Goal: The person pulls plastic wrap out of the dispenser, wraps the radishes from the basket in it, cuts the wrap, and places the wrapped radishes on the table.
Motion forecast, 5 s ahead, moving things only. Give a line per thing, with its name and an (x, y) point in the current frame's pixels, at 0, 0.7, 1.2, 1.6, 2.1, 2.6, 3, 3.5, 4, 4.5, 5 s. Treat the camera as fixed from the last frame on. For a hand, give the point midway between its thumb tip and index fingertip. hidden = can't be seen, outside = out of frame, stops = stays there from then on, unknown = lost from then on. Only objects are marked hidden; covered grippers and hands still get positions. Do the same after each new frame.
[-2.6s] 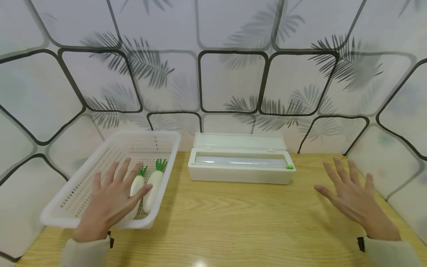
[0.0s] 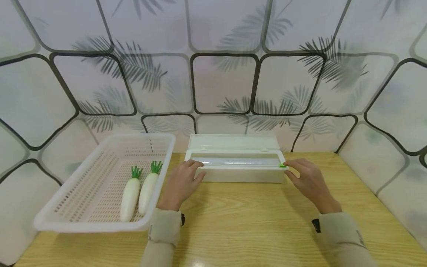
clear plastic wrap: (236, 162) (236, 162) (236, 162) (236, 162) (235, 162) (234, 162) (235, 160) (235, 157) (236, 156) stops
left hand: (204, 169) (201, 164) (200, 165) (198, 166) (197, 164) (194, 162) (196, 158) (198, 153) (199, 154) (199, 148) (198, 144)
right hand: (284, 168) (274, 167) (273, 166) (273, 168) (273, 165) (273, 162) (271, 161) (272, 154) (271, 152) (274, 147) (274, 145)

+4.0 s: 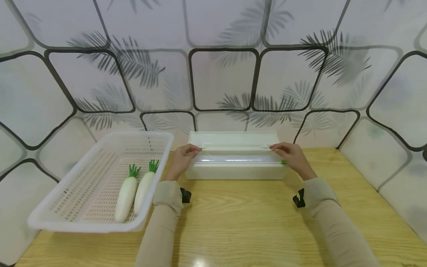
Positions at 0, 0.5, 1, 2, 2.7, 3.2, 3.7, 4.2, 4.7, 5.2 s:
clear plastic wrap: (236, 154) (235, 152) (235, 151) (235, 151) (236, 149) (236, 148) (237, 147) (237, 146) (237, 143) (238, 141)
left hand: (199, 151) (198, 146) (197, 142) (196, 140) (195, 137) (194, 134) (193, 132) (192, 130) (191, 125) (191, 121)
right hand: (272, 149) (275, 144) (274, 142) (277, 141) (279, 137) (282, 134) (285, 132) (286, 128) (289, 122) (293, 118)

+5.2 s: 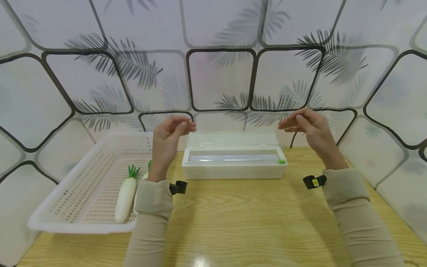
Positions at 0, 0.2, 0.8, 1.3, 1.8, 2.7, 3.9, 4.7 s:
clear plastic wrap: (236, 141) (235, 140) (237, 138) (237, 138) (237, 146) (239, 173) (238, 202) (236, 205)
left hand: (188, 122) (187, 120) (184, 116) (182, 114) (181, 133) (187, 188) (193, 245) (195, 250)
right hand: (291, 118) (292, 116) (297, 112) (302, 110) (307, 124) (310, 176) (289, 224) (284, 238)

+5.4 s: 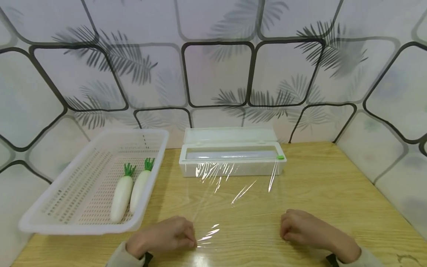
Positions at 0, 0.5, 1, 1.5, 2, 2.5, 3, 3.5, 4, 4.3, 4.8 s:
left hand: (195, 245) (190, 247) (183, 250) (179, 251) (181, 247) (155, 216) (131, 185) (127, 171) (124, 170) (123, 168) (122, 172)
right hand: (282, 239) (287, 238) (298, 240) (302, 237) (287, 235) (274, 250) (272, 250) (272, 250) (274, 248) (273, 245) (270, 246)

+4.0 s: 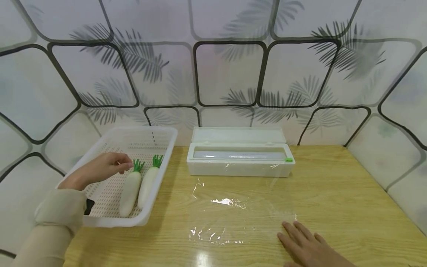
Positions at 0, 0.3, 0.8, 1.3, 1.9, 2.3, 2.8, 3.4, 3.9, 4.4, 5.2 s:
white radish with green leaves: (130, 191) (130, 191) (130, 191) (130, 191) (130, 191) (129, 192) (127, 176) (127, 167) (134, 162) (144, 158) (167, 160)
left hand: (133, 166) (133, 164) (132, 168) (132, 171) (132, 186) (133, 188) (128, 173) (129, 164) (137, 158) (148, 156) (169, 160)

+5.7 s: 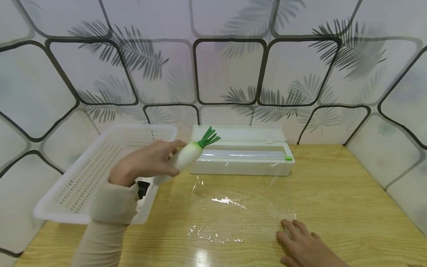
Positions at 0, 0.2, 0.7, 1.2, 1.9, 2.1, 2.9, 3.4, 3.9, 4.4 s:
white radish with green leaves: (181, 160) (190, 162) (202, 168) (217, 175) (235, 189) (238, 193) (243, 204) (243, 210) stops
left hand: (185, 160) (191, 163) (203, 169) (216, 175) (234, 190) (237, 194) (242, 206) (243, 213) (243, 214) (245, 211)

